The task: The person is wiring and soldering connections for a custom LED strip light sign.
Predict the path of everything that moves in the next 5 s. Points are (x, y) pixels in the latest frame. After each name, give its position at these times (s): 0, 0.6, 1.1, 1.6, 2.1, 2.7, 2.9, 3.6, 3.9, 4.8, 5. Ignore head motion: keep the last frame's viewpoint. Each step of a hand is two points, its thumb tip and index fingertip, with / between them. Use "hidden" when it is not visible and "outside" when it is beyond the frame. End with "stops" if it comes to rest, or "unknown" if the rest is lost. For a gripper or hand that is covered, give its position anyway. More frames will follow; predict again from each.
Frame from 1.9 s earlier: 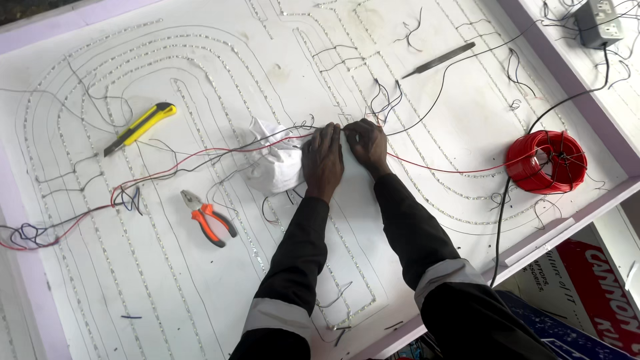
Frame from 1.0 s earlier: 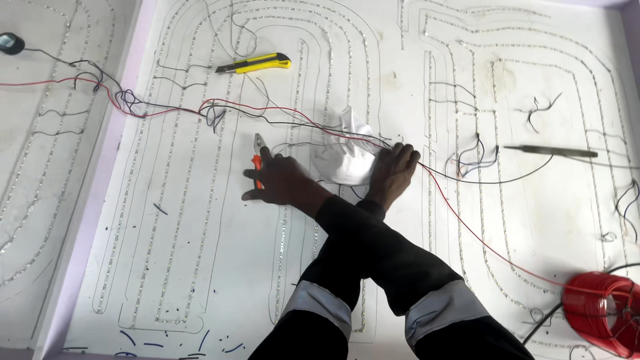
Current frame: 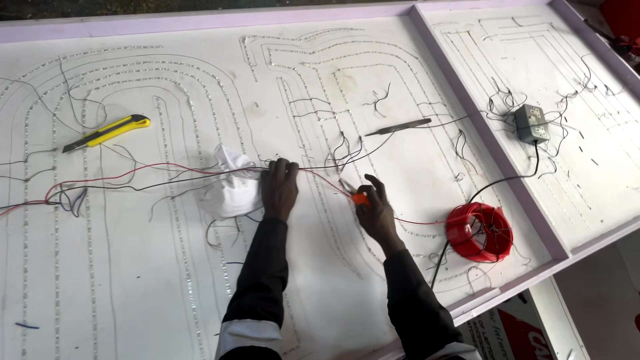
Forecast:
orange-handled pliers: (358, 197) (364, 189) (362, 185) (363, 181) (358, 179) (358, 179) (357, 180) (361, 176) (364, 176) (374, 151) (372, 148)
long red wire: (250, 170) (280, 176) (324, 176) (341, 174) (339, 176) (347, 166) (352, 160) (334, 142) (325, 147) (339, 137) (328, 136)
long thin black wire: (310, 168) (315, 177) (311, 176) (316, 173) (307, 170) (310, 167) (311, 166) (334, 154) (341, 150) (341, 160) (336, 154)
left hand: (295, 172)/(294, 170) (306, 176)/(302, 174) (305, 172)/(296, 174) (300, 164)/(298, 166) (291, 166)/(291, 155) (295, 163)/(290, 149) (295, 162)/(293, 158) (333, 158)/(330, 160) (332, 159)/(336, 152) (303, 148)/(311, 146) (290, 146)/(296, 143)
right hand: (360, 206)/(360, 194) (373, 192)/(363, 179) (370, 187)/(362, 178) (373, 185)/(366, 173) (369, 184)/(363, 172) (367, 184)/(362, 169) (367, 183)/(361, 169) (367, 181)/(368, 158) (367, 181)/(370, 159) (368, 157)/(372, 144) (372, 154)/(373, 140)

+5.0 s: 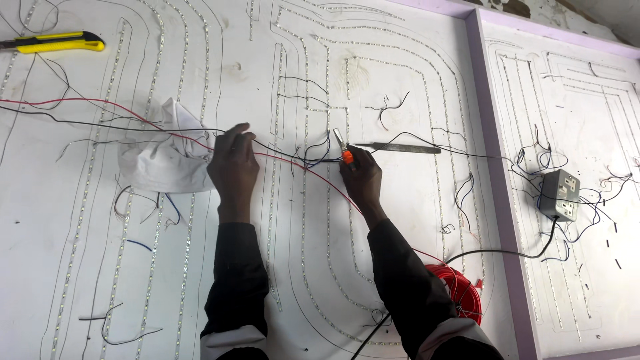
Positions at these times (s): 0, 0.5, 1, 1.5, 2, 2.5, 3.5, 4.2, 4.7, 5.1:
orange-handled pliers: (346, 155) (361, 134) (349, 136) (323, 153) (318, 147) (319, 137) (322, 148) (320, 143) (341, 151) (362, 155)
long red wire: (260, 153) (249, 135) stops
long thin black wire: (300, 158) (323, 137) (319, 130) (317, 130) (317, 136) (319, 130) (322, 141) (320, 134) stops
left hand: (246, 142)/(253, 140) (287, 146)/(296, 134) (308, 132)/(305, 130) (309, 132)/(307, 132) (317, 138)/(313, 137) (315, 133)/(316, 128) (315, 142)/(314, 147) (325, 151)/(310, 151) (307, 129)/(315, 132) (308, 132)/(312, 134)
right hand: (343, 163)/(347, 147) (355, 141)/(364, 127) (345, 141)/(346, 145) (327, 166)/(321, 159) (318, 156)/(314, 149) (321, 152)/(323, 142) (318, 164)/(328, 166) (319, 141)/(319, 159) (346, 160)/(351, 174) (364, 158)/(364, 156)

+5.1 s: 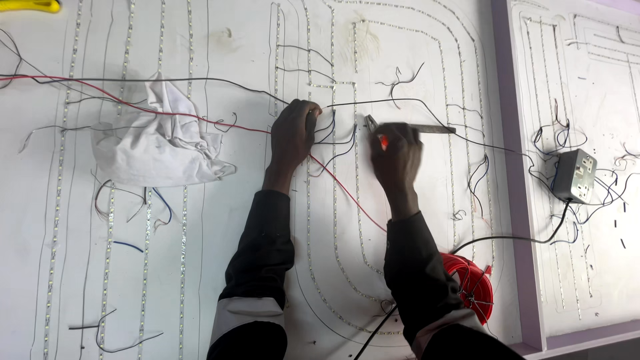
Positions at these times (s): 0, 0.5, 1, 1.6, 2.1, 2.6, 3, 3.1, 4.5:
orange-handled pliers: (381, 139) (390, 148) stops
left hand: (314, 109)/(319, 111) (312, 107)/(321, 104) (323, 119)/(324, 104) (323, 118)/(325, 109) (322, 115)/(324, 110) (321, 113)/(325, 112) (325, 122)/(328, 109) (328, 116)/(328, 108) (323, 108)/(323, 106)
right hand: (376, 137)/(376, 135) (332, 133)/(331, 132) (328, 116)/(329, 110) (329, 111)/(336, 107) (331, 115)/(335, 110) (340, 118)/(338, 116) (333, 114)/(339, 114) (327, 116)/(333, 120) (325, 104)/(328, 101)

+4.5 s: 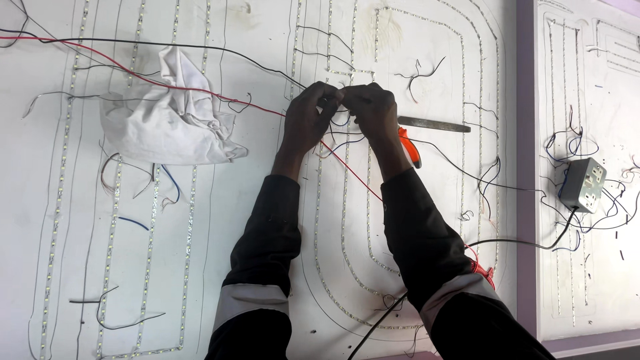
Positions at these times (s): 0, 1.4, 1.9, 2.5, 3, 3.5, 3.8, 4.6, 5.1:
right hand: (341, 94)/(344, 91) (351, 120)/(341, 104) (358, 93)/(355, 96) (346, 115)/(345, 106) (367, 97)/(364, 93) (347, 109)/(350, 102) (346, 102)/(342, 111) (347, 108)/(343, 104) (343, 107)/(347, 102)

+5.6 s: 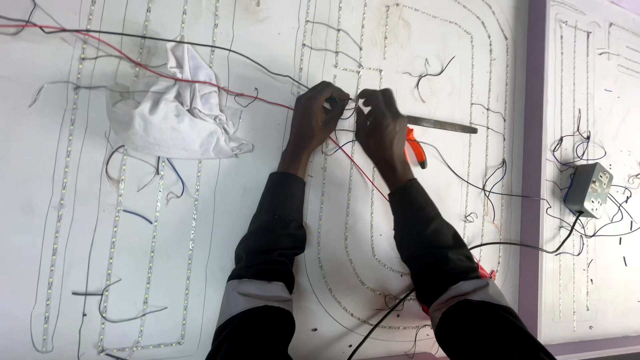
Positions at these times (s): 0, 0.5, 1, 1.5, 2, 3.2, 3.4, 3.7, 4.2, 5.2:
right hand: (360, 108)/(360, 97) (355, 102)/(368, 87) (356, 116)/(355, 112) (363, 101)/(354, 108) (360, 102)/(351, 115) (360, 104)/(356, 118) (365, 96)/(352, 108) (357, 105)/(364, 96) (361, 106)/(354, 114) (372, 100)/(364, 98)

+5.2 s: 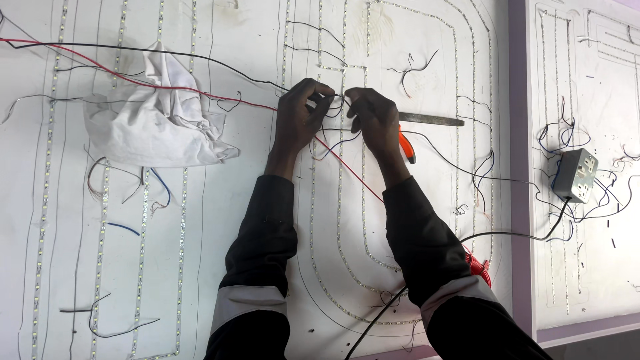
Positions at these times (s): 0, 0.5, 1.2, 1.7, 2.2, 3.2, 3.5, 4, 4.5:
orange-handled pliers: (404, 143) (404, 143) (404, 143) (404, 143) (404, 143) (404, 143) (382, 122) (391, 126) (408, 150)
long red wire: (269, 108) (269, 108) (269, 108) (269, 108) (269, 108) (347, 89) (340, 102) (338, 95) (335, 93)
long thin black wire: (339, 95) (340, 96) (334, 93) (336, 86) (339, 101) (341, 110) stops
left hand: (331, 97)/(334, 94) (327, 91)/(319, 87) (321, 101)/(330, 91) (323, 99)/(327, 96) (330, 96)/(325, 96) (336, 94)/(341, 90) (329, 101)/(332, 100) (326, 91)/(330, 93) (324, 92)/(326, 93)
right hand: (355, 97)/(347, 95) (372, 90)/(366, 120) (342, 123)/(336, 101) (363, 108)/(356, 102) (345, 133)/(344, 123) (402, 97)/(404, 89) (382, 116)/(377, 114) (398, 137)/(397, 139) (407, 152)/(412, 162)

